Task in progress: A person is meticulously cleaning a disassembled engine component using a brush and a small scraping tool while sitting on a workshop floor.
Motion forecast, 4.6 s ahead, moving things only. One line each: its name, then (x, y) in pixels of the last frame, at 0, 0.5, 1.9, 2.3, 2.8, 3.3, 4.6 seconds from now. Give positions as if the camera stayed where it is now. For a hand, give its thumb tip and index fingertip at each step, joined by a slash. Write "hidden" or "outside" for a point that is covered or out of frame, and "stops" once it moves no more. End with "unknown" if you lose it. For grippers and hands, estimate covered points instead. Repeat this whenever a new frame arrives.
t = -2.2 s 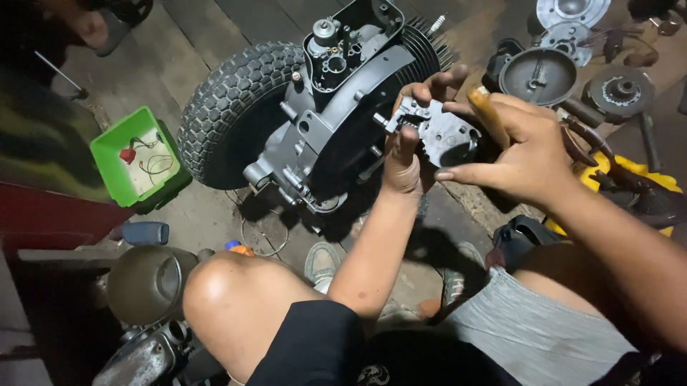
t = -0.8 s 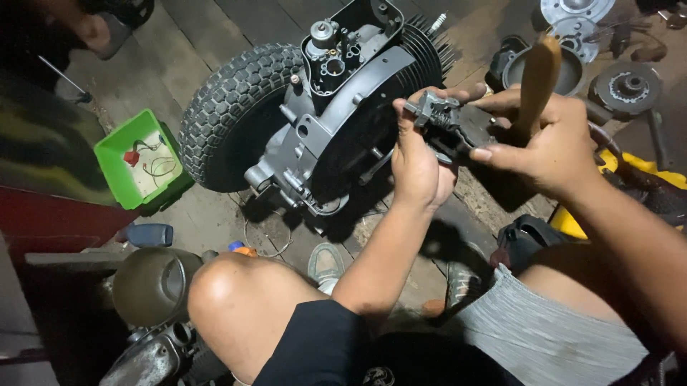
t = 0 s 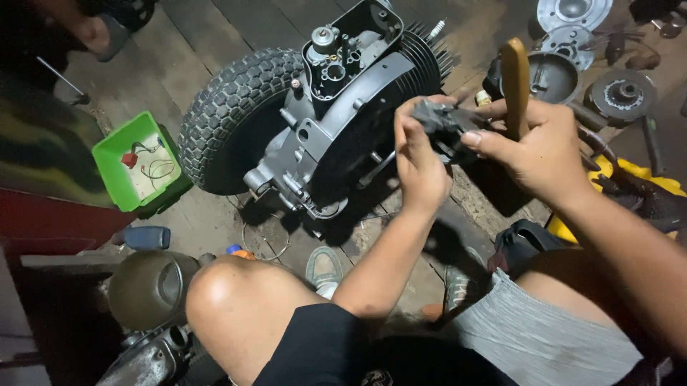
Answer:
metal gear selector housing: (447, 129) (441, 133) (426, 136) (422, 134) (431, 142) (441, 139) (431, 136)
wooden-handled paintbrush: (515, 107) (499, 110) (398, 37) (388, 45) (384, 65) (388, 53) (383, 61)
left hand: (405, 124)/(435, 103) (376, 121)/(425, 109) (413, 130)/(423, 109) (410, 118)/(422, 103) (418, 128)/(429, 113) (420, 125)/(435, 106) (415, 121)/(423, 106)
right hand: (469, 137)/(477, 118) (455, 152)/(475, 110) (417, 56)/(407, 41) (417, 67)/(399, 28) (427, 40)/(396, 46) (433, 24)/(406, 36) (419, 42)/(405, 52)

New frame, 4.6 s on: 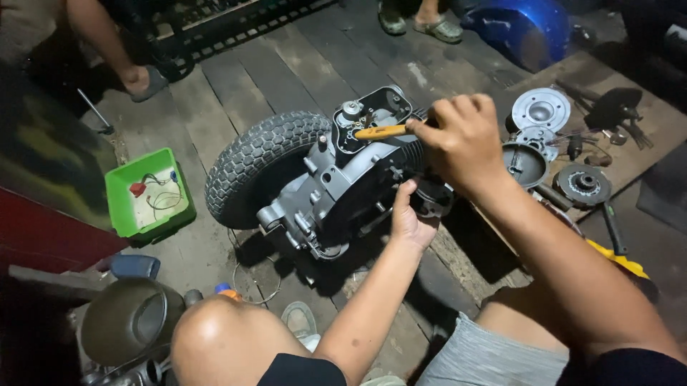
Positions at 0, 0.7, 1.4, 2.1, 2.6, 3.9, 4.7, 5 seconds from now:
metal gear selector housing: (429, 194) (444, 196) (449, 199) (441, 204) (444, 201) (438, 197) (442, 198) (435, 197)
wooden-handled paintbrush: (399, 130) (500, 143) (498, 146) (491, 151) (504, 148) (495, 165) (494, 178) (495, 151)
left hand: (417, 180)/(424, 169) (408, 164)/(445, 169) (418, 165)/(454, 173) (417, 161)/(459, 168) (415, 162)/(447, 170) (412, 157)/(449, 167) (411, 156)/(438, 154) (405, 159)/(439, 163)
right hand: (427, 120)/(417, 125) (479, 155)/(493, 130) (470, 162)/(489, 146) (466, 170)/(483, 154) (470, 163)/(480, 150) (456, 171)/(467, 162) (489, 165)/(476, 169) (462, 150)/(473, 144)

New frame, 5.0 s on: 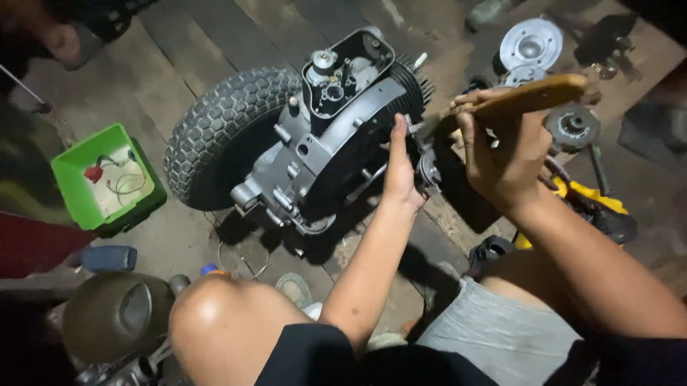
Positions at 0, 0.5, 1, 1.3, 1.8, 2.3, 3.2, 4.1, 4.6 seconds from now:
metal gear selector housing: (426, 161) (428, 155) (429, 161) (423, 161) (414, 157) (417, 156) (429, 158) (442, 138) (435, 125)
wooden-handled paintbrush: (499, 106) (510, 102) (515, 105) (509, 118) (510, 118) (493, 114) (529, 106) (566, 137) (522, 165)
left hand: (390, 120)/(427, 121) (389, 115)/(435, 116) (391, 116)/(406, 122) (388, 117)/(437, 120) (374, 114)/(424, 118) (378, 116)/(424, 119) (393, 115)/(437, 120) (411, 123)/(441, 109) (410, 129)/(413, 111)
right hand: (460, 108)/(473, 100) (469, 102)/(489, 100) (474, 105)/(484, 110) (468, 122)/(483, 114) (474, 134)/(493, 113) (466, 134)/(490, 120) (480, 110)/(502, 100) (518, 135)/(544, 115) (455, 158)/(474, 138)

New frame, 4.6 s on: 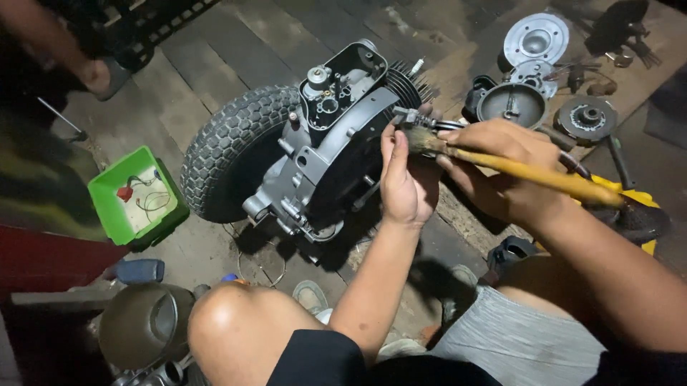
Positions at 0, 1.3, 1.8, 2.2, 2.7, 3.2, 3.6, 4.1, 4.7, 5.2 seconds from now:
metal gear selector housing: (426, 131) (412, 136) (416, 135) (418, 134) (420, 132) (408, 136) (413, 142) (401, 144) (403, 147) (399, 151)
wooden-handled paintbrush: (505, 166) (500, 148) (478, 183) (492, 172) (483, 172) (574, 120) (474, 119) (456, 137) (466, 136) (460, 146)
left hand: (401, 136)/(404, 118) (382, 140)/(378, 124) (395, 145)/(398, 126) (400, 142)/(398, 125) (401, 141)/(399, 122) (375, 140)/(375, 117) (371, 131)/(399, 106) (358, 145)/(379, 113) (362, 138)/(393, 109) (357, 138)/(392, 115)
right hand: (440, 163)/(455, 142) (452, 150)/(462, 143) (436, 177)/(429, 160) (458, 175)/(438, 157) (433, 172)/(431, 157) (516, 138)/(505, 128) (442, 168)/(441, 115) (418, 170)/(422, 123) (423, 182)/(431, 143) (429, 190)/(420, 134)

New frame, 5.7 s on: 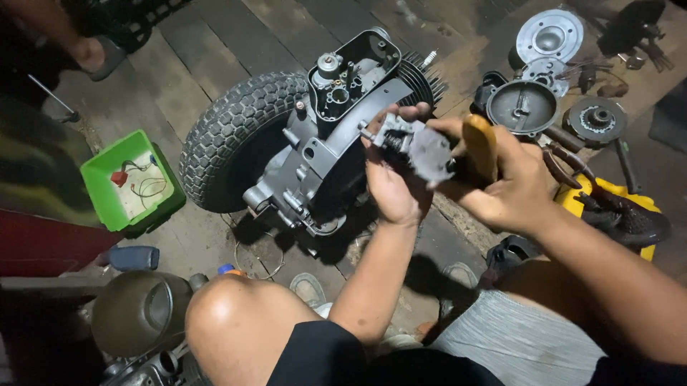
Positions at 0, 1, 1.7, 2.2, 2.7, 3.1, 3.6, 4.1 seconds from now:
metal gear selector housing: (415, 146) (421, 137) (438, 133) (450, 136) (442, 133) (439, 142) stops
wooden-handled paintbrush: (481, 153) (507, 115) (515, 113) (525, 115) (496, 120) (494, 115) (561, 127) (539, 133)
left hand: (369, 139)/(398, 113) (366, 128)/(404, 99) (431, 143)/(421, 92) (442, 144)/(440, 95) (408, 122)/(416, 101) (399, 103)/(444, 98) (404, 124)/(445, 111) (406, 122)/(447, 116)
right hand: (436, 184)/(444, 132) (450, 170)/(465, 126) (458, 167)/(479, 122) (465, 167)/(488, 119) (461, 153)/(472, 135) (473, 153)/(499, 145) (538, 122)/(528, 97) (512, 135)/(492, 131)

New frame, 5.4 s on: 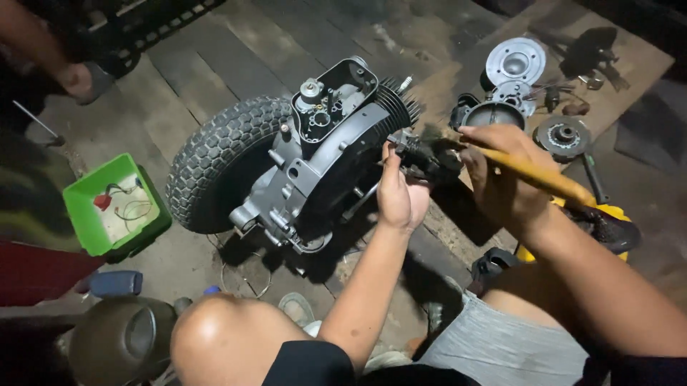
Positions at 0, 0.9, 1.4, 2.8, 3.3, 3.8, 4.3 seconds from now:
metal gear selector housing: (423, 158) (420, 155) (412, 152) (409, 156) stops
wooden-handled paintbrush: (510, 164) (446, 244) (464, 232) (458, 206) (465, 198) (485, 207) (523, 148)
left hand: (396, 150)/(405, 128) (353, 176)/(394, 142) (347, 173)/(380, 131) (359, 184)/(381, 139) (351, 180)/(377, 135) (355, 175)/(378, 135) (355, 170)/(382, 132)
right hand: (470, 151)/(473, 134) (424, 221)/(416, 206) (426, 217)/(433, 189) (427, 192)/(426, 180) (438, 190)/(439, 189) (447, 197)/(449, 181) (495, 137)/(491, 153)

